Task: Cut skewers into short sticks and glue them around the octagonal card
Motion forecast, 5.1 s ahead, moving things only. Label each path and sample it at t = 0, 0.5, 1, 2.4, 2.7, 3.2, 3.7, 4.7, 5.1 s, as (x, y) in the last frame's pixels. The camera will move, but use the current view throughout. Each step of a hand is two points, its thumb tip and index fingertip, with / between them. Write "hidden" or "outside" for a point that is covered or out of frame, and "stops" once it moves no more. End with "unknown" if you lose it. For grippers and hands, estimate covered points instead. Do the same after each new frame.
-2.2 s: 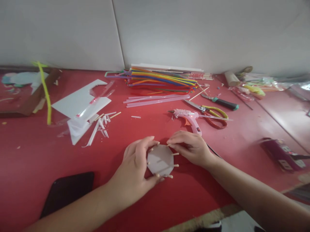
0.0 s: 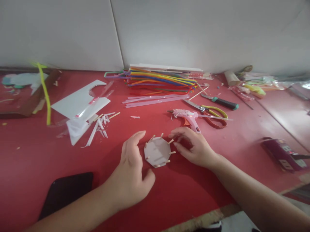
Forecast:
white octagonal card with sticks: (158, 151) (155, 141) (155, 139) (157, 146) stops
left hand: (148, 166)/(144, 135) (135, 148)/(134, 128) (142, 149)/(136, 129) (152, 155)/(142, 128) stops
right hand: (178, 144)/(171, 135) (179, 148)/(172, 145) (176, 147)/(170, 135) (171, 155)/(167, 153) stops

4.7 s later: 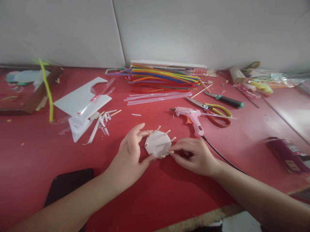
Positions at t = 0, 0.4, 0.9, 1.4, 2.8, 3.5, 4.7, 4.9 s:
white octagonal card with sticks: (158, 144) (158, 144) (158, 144) (158, 144) (158, 144) (156, 146) (163, 150) (163, 150)
left hand: (153, 153)/(145, 126) (154, 153)/(145, 126) (154, 153)/(145, 126) (154, 153)/(145, 126) (153, 153)/(144, 126) (156, 157)/(143, 127) (159, 162)/(158, 135) (158, 163)/(157, 135)
right hand: (175, 153)/(168, 152) (175, 153)/(168, 152) (175, 154)/(167, 153) (172, 160)/(169, 149) (175, 141)/(172, 140) (180, 150)/(171, 137) (181, 142)/(174, 137) (179, 140)/(173, 137)

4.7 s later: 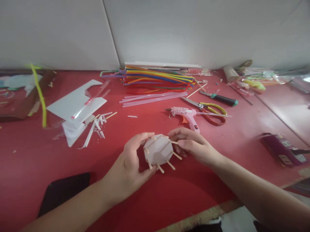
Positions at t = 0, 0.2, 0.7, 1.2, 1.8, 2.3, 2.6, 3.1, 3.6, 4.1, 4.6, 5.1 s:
white octagonal card with sticks: (159, 151) (159, 151) (159, 151) (158, 149) (154, 146) (154, 146) (152, 144) (150, 144) (150, 145) (148, 144) (132, 140) (124, 132)
pink hot glue gun: (187, 115) (187, 115) (187, 115) (187, 115) (187, 115) (187, 115) (187, 115) (192, 106) (189, 103) (221, 122) (227, 128) (231, 131)
left hand: (155, 163)/(154, 137) (155, 164)/(153, 136) (156, 164)/(153, 137) (155, 163)/(140, 131) (155, 158)/(140, 129) (154, 158)/(140, 129) (151, 154)/(139, 128) (149, 153)/(138, 129) (146, 153)/(137, 130) (144, 153)/(136, 130) (129, 150)/(117, 119) (119, 141)/(104, 115)
right hand: (176, 142)/(170, 137) (175, 141)/(169, 137) (174, 142)/(169, 137) (180, 136)/(170, 135) (172, 139)/(178, 145) (174, 136)/(181, 143) (187, 125)/(193, 120) (191, 119)/(196, 115) (199, 122)/(193, 110) (226, 131)/(224, 135) (232, 138)/(229, 141) (232, 139)/(238, 125)

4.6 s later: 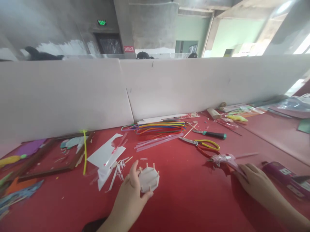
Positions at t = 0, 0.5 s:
white octagonal card with sticks: (148, 179) (142, 172)
left hand: (146, 189)/(137, 161) (138, 181)/(129, 159)
right hand: (236, 170)/(236, 174) (235, 172)/(231, 157)

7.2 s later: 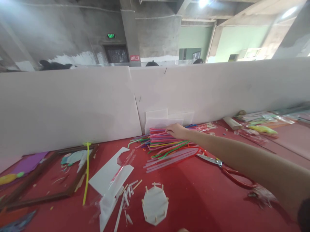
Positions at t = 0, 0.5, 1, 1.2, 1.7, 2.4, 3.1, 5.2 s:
light pink pipe cleaner: (165, 130) (165, 130) (188, 206) (190, 215) (189, 228) hidden hidden hidden
right hand: (166, 133)/(165, 133) (167, 133)/(167, 137) (196, 208)/(200, 218) (197, 217)/(196, 224) (198, 231)/outside outside outside unknown

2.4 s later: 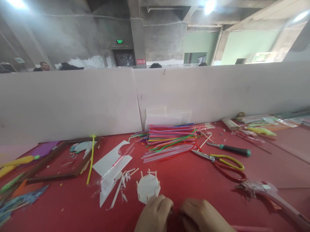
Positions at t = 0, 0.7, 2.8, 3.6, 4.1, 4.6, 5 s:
white octagonal card with sticks: (148, 188) (148, 188) (148, 188) (148, 188) (148, 188) (154, 187) (163, 194)
bright pink pipe cleaner: hidden hidden hidden (157, 114) (180, 193) (185, 183) (187, 200)

